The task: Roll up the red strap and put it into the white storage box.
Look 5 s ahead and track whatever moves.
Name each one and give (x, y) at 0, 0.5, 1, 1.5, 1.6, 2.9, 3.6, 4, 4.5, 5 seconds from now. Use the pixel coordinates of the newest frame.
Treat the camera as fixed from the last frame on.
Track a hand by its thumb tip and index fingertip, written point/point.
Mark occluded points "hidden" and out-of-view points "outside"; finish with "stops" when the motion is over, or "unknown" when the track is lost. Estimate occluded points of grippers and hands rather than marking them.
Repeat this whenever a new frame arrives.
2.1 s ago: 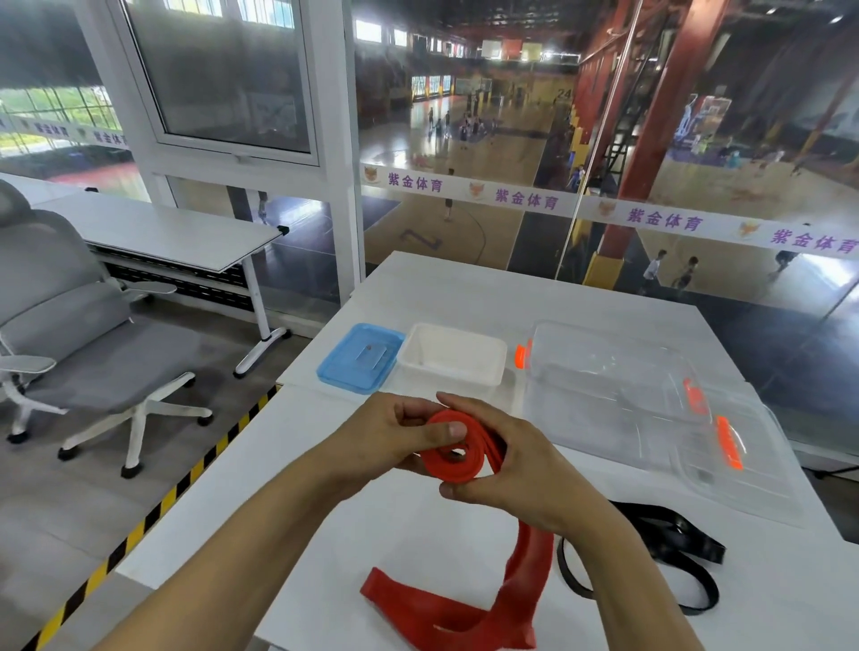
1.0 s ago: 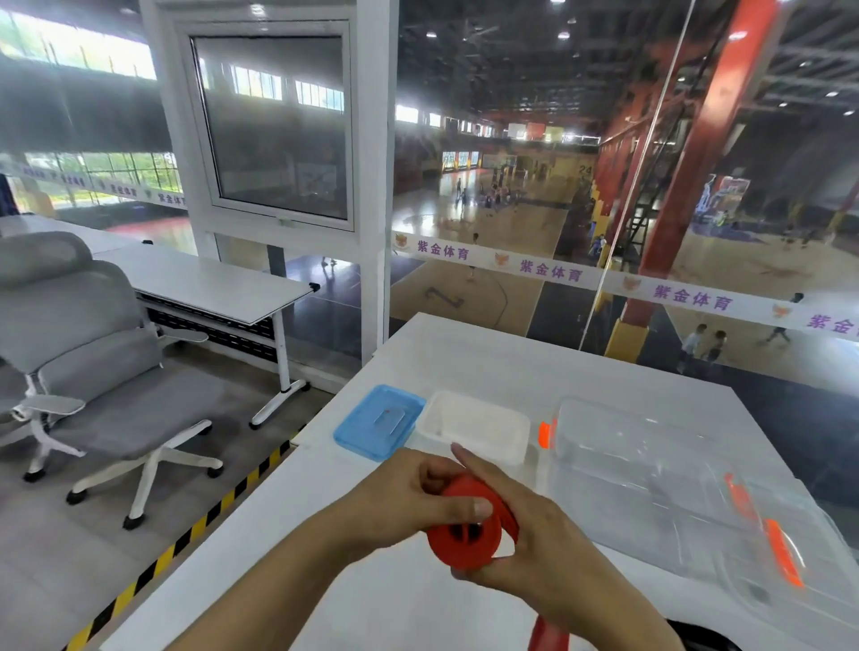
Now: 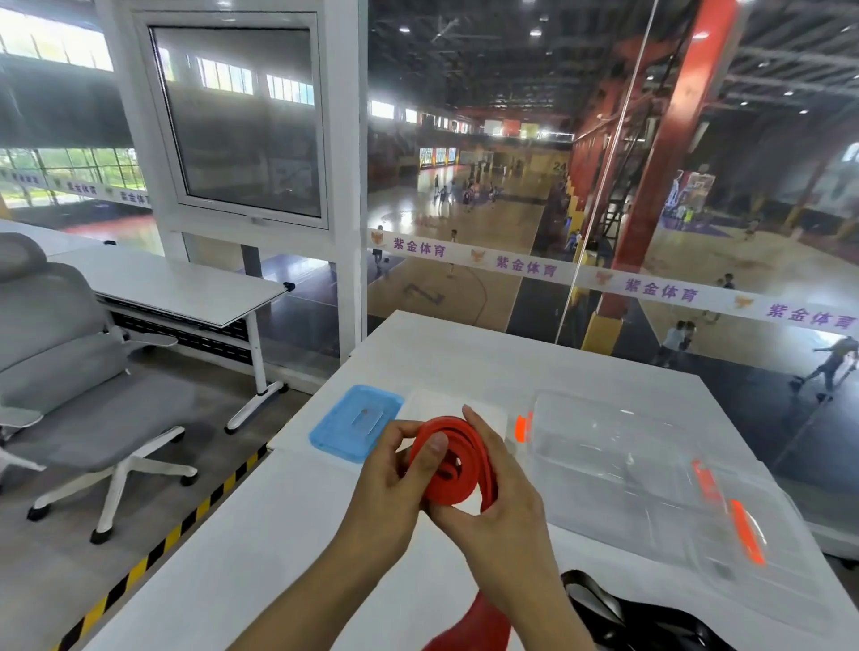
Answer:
red strap: (455, 464) (438, 530) (461, 510) (446, 499) (444, 496) (459, 519) (444, 526) (463, 496) (470, 541) (461, 577)
left hand: (443, 437)/(443, 432) (459, 496)/(464, 475) (456, 486)/(454, 464) (422, 463)/(433, 461) (423, 459)/(434, 460) (440, 490)/(443, 498) (451, 479)/(455, 464) (446, 454)/(452, 450) (454, 498)/(460, 507) (476, 551)/(474, 522)
right hand: (414, 494)/(464, 409) (434, 573)/(434, 448) (424, 567)/(468, 451) (426, 540)/(456, 460) (436, 543)/(463, 460) (415, 572)/(445, 457) (452, 588)/(452, 475) (426, 552)/(477, 443) (443, 593)/(463, 482) (464, 633)/(457, 488)

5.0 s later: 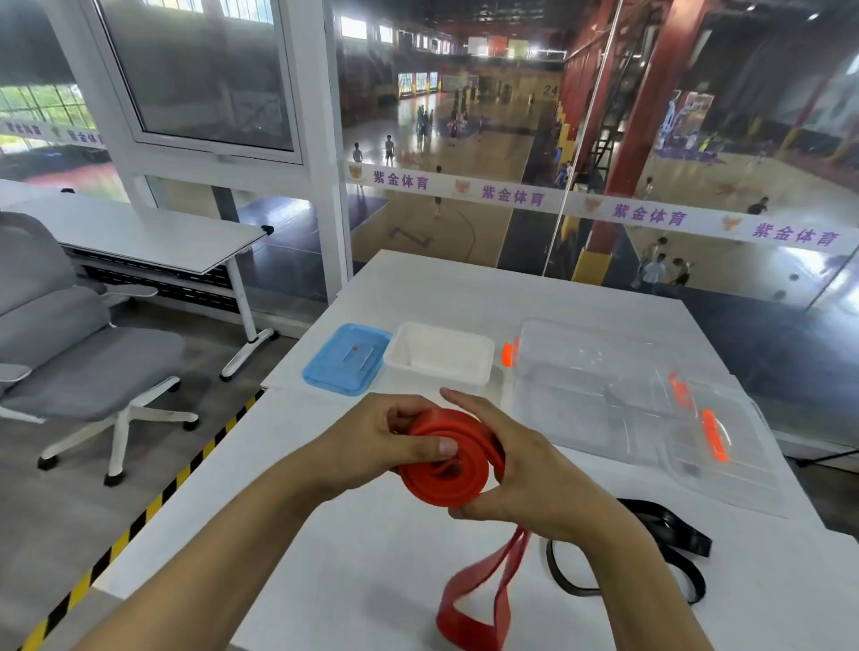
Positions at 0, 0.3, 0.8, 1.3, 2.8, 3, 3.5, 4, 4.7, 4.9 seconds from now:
red strap: (447, 468) (454, 454) (459, 419) (451, 463) (469, 436) (444, 461) (465, 424) (473, 433) (461, 432) (463, 409)
left hand: (460, 444)/(458, 422) (454, 435)/(451, 405) (449, 398)/(446, 383) (446, 430)/(453, 416) (458, 404)/(455, 410) (474, 443)/(475, 406) (463, 395)/(456, 375) (464, 414)/(470, 405) (479, 392)/(468, 387) (458, 365)/(456, 362)
right hand: (451, 515)/(441, 392) (455, 500)/(452, 400) (415, 478)/(480, 364) (433, 520)/(446, 392) (449, 489)/(470, 381) (456, 499)/(441, 385) (445, 476)/(489, 364) (433, 482)/(494, 382) (463, 487)/(477, 368) (452, 480)/(494, 362)

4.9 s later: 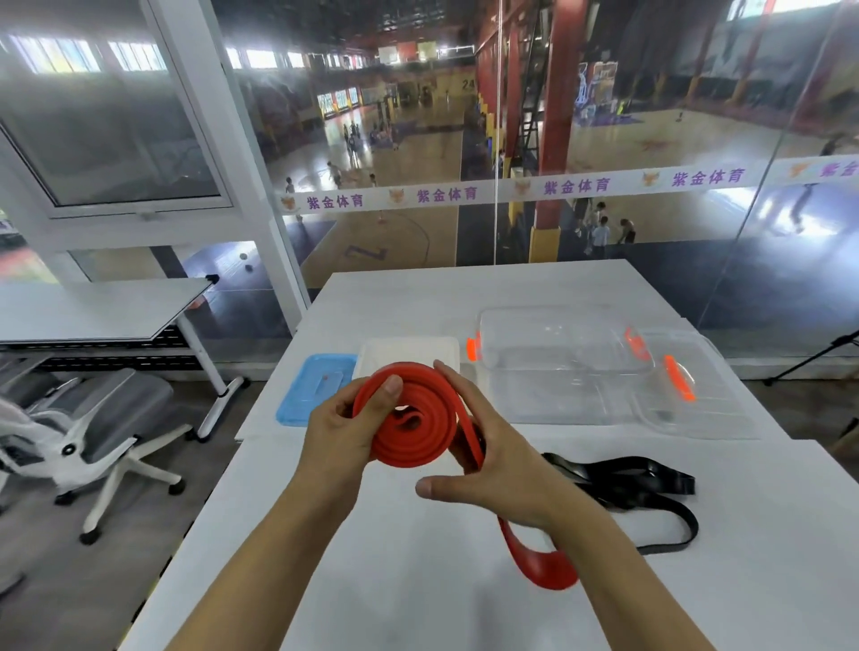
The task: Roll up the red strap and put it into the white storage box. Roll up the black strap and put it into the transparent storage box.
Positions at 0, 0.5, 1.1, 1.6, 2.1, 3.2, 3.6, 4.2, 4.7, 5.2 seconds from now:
red strap: (415, 419) (430, 425) (408, 456) (406, 490) (405, 542) (393, 454) (400, 389) (409, 370) (411, 383) (411, 369)
left hand: (397, 379)/(401, 375) (403, 403)/(419, 406) (396, 420)/(396, 429) (383, 467)/(389, 490) (395, 539)/(386, 542) (372, 461)/(366, 444) (382, 394)/(376, 378) (398, 372)/(397, 373) (402, 384)/(400, 378) (402, 364)/(402, 362)
right hand: (419, 490)/(435, 366) (424, 482)/(427, 376) (424, 497)/(411, 400) (394, 495)/(414, 459) (409, 533)/(420, 525) (385, 451)/(399, 429) (396, 385)/(409, 368) (409, 363)/(418, 353) (415, 375)/(424, 368) (414, 365)/(413, 357)

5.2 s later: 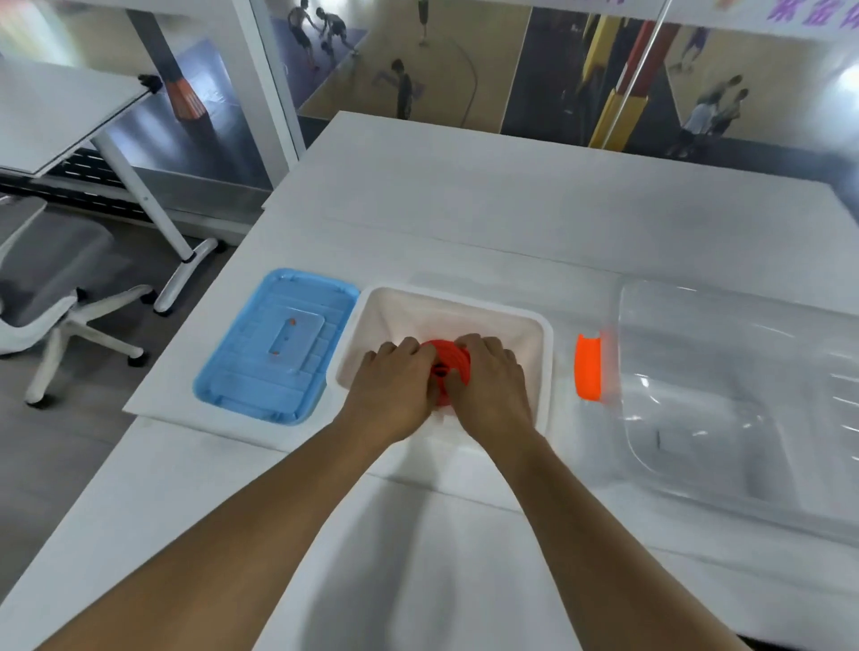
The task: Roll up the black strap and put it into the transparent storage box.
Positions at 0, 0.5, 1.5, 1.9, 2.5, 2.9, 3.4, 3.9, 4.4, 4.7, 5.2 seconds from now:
left hand: (435, 375)/(433, 363) (450, 565)/(457, 511) outside outside unknown
right hand: (456, 372)/(457, 349) (495, 561)/(500, 492) outside outside unknown

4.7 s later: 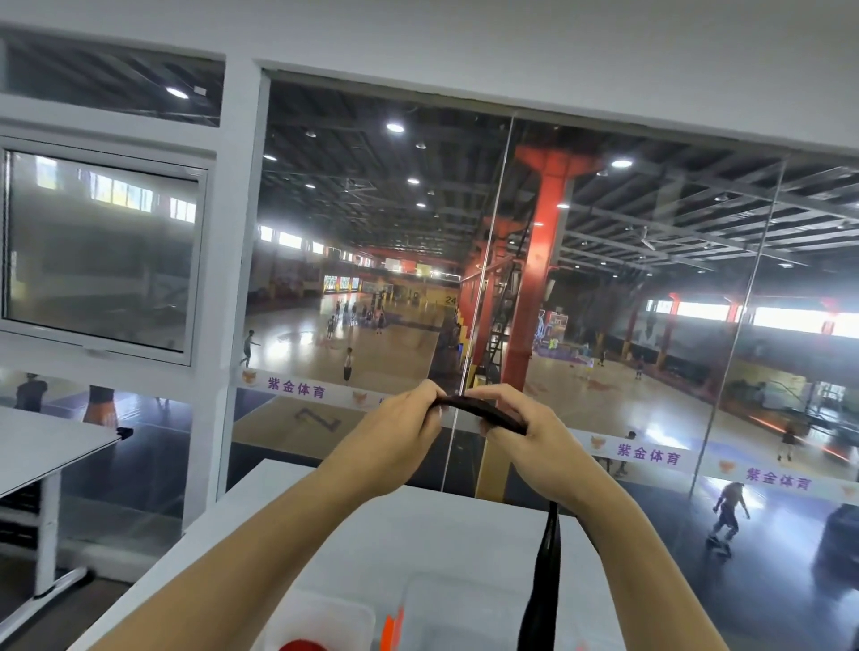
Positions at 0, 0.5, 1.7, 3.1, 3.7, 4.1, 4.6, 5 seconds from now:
black strap: (481, 411) (435, 459) (412, 647) outside outside outside outside outside
left hand: (446, 406)/(451, 416) (417, 451)/(444, 449) (412, 644)/(417, 624) outside outside outside outside outside
right hand: (482, 421)/(463, 398) (430, 494)/(433, 433) outside/(408, 601) outside outside outside outside outside

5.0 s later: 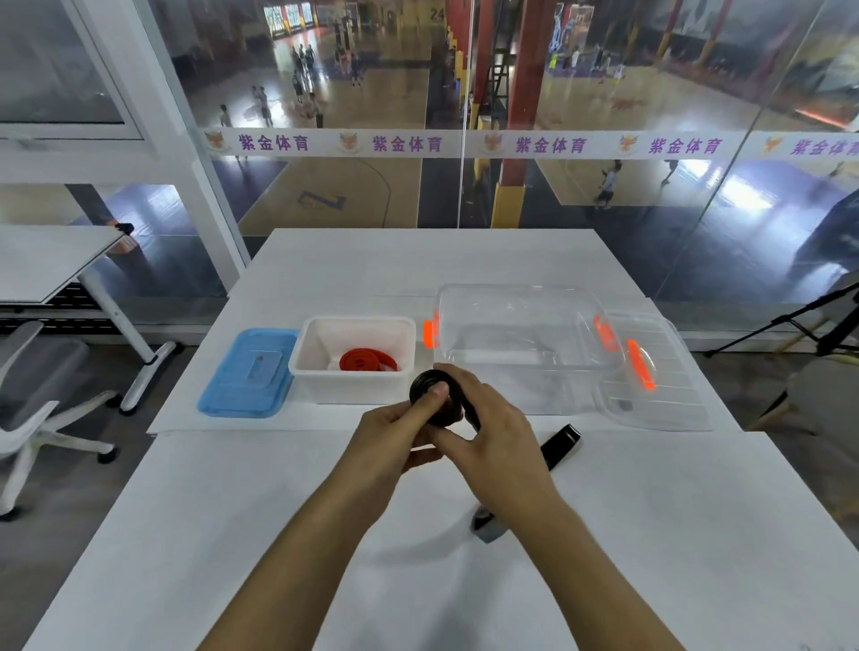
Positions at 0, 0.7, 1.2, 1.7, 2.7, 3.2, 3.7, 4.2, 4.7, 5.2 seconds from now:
black strap: (442, 400) (437, 417) (450, 378) (450, 411) (459, 368) (451, 402) (443, 384) (460, 362) (467, 391) (438, 325)
left hand: (442, 387)/(457, 401) (437, 400)/(447, 387) (439, 360)/(440, 350) (436, 401)/(448, 407) (448, 351)/(455, 347) (442, 376)/(456, 376) (437, 367)/(448, 357) (445, 340)/(456, 337) (474, 391)/(478, 368) (435, 316)/(441, 301)
right hand: (427, 423)/(434, 363) (441, 447)/(442, 399) (420, 412)/(455, 336) (445, 440)/(425, 366) (433, 401)/(462, 327) (446, 430)/(430, 351) (446, 426)/(439, 351) (424, 395)/(462, 322) (476, 430)/(431, 330) (423, 400)/(464, 277)

